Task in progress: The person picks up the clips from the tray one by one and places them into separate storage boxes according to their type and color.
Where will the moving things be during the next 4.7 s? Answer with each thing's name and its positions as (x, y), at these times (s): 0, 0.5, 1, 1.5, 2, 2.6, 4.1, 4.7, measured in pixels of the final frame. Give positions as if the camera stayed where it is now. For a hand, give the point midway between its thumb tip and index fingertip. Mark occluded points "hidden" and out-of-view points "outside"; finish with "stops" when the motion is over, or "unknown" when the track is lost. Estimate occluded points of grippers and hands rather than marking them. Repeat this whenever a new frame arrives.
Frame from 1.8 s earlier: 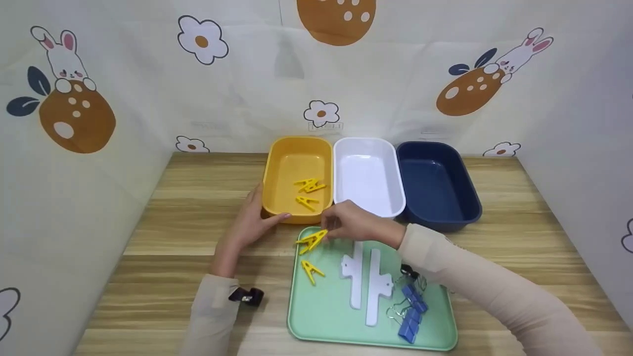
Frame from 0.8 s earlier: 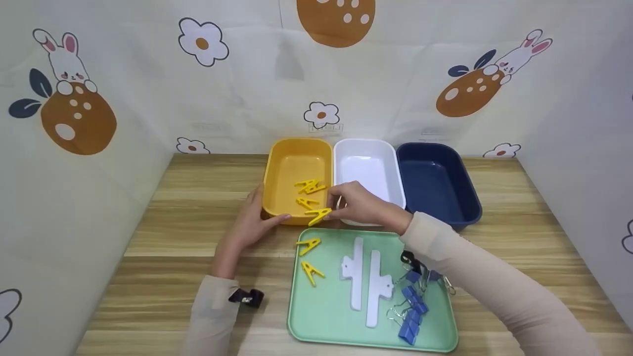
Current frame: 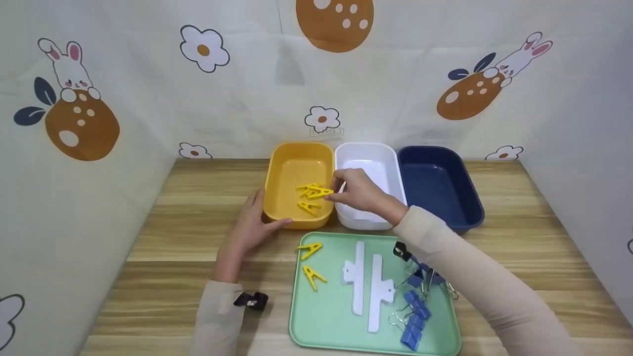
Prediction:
yellow clothespin: (320, 192) (315, 180) (314, 171) (310, 169) (305, 198) stops
right hand: (325, 199) (318, 187) (317, 179) (312, 177) (308, 179) (313, 185) (313, 231) (310, 247)

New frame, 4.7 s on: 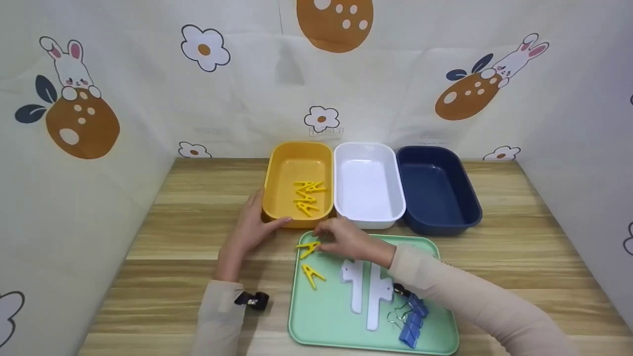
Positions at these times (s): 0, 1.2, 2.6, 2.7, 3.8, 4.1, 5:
yellow clothespin: (310, 248) (309, 243) (307, 208) (307, 206) (305, 182) (304, 179) (318, 212)
right hand: (310, 246) (308, 248) (306, 214) (306, 212) (303, 191) stops

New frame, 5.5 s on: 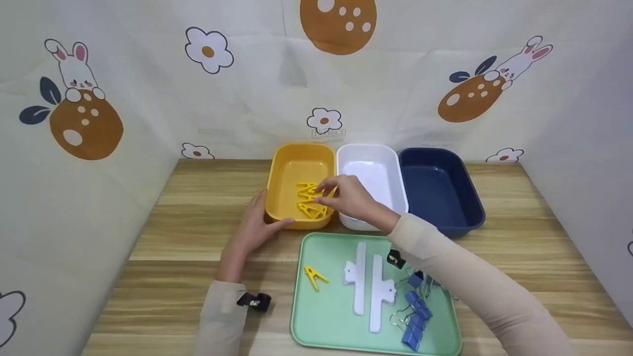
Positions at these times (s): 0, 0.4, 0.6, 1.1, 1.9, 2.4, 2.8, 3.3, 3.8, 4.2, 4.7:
yellow clothespin: (314, 276) (314, 276) (314, 276) (314, 276) (314, 276) (314, 276) (314, 275) (317, 275) (316, 269) (313, 259) (311, 249)
right hand: (311, 201) (309, 214) (309, 221) (309, 243) (307, 275) (309, 278) (310, 279) (309, 278) (310, 272) (307, 261) (305, 251)

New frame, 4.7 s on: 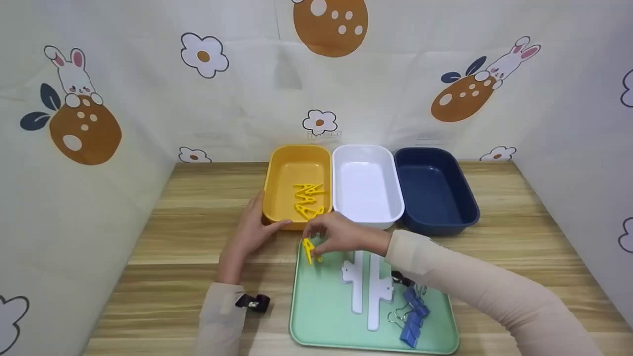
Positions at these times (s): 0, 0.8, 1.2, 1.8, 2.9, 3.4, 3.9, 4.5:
yellow clothespin: (309, 249) (305, 206) (305, 193) (303, 181) (280, 211) stops
right hand: (303, 251) (302, 208) (302, 194) (299, 181) (308, 188) (324, 201) (345, 216) (366, 235)

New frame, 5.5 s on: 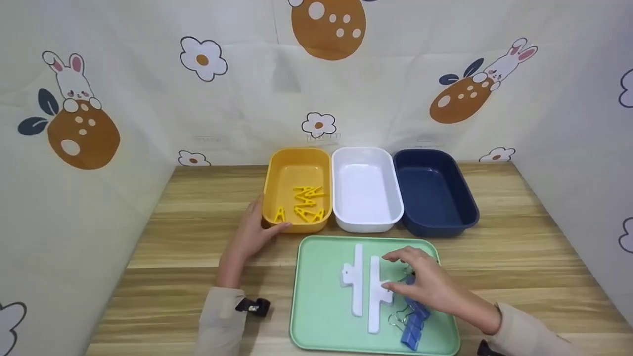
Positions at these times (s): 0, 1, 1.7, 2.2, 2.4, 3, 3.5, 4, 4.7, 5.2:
long white bag clip: (377, 293) (377, 293) (378, 289) (379, 281) (380, 276) (384, 254) (383, 231) (381, 212) (376, 193) (372, 187)
right hand: (379, 274) (379, 296) (379, 293) (380, 285) (382, 279) (387, 256) (387, 236) (385, 218) (379, 199) (375, 193)

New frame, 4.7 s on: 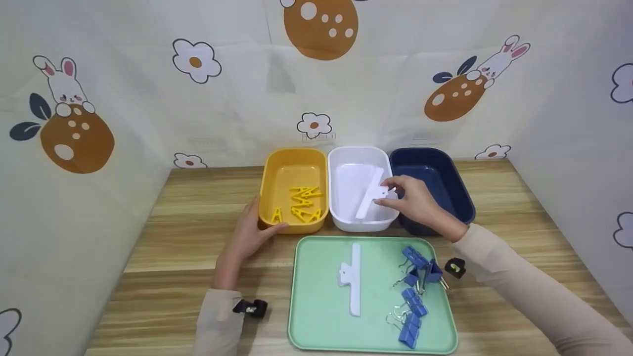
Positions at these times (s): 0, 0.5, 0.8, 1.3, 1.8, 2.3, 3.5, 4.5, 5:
long white bag clip: (372, 193) (368, 186) (366, 181) (363, 176) (371, 202) stops
right hand: (376, 198) (371, 192) (368, 187) (365, 181) (369, 182) (364, 187) (359, 223) (345, 256) (350, 268)

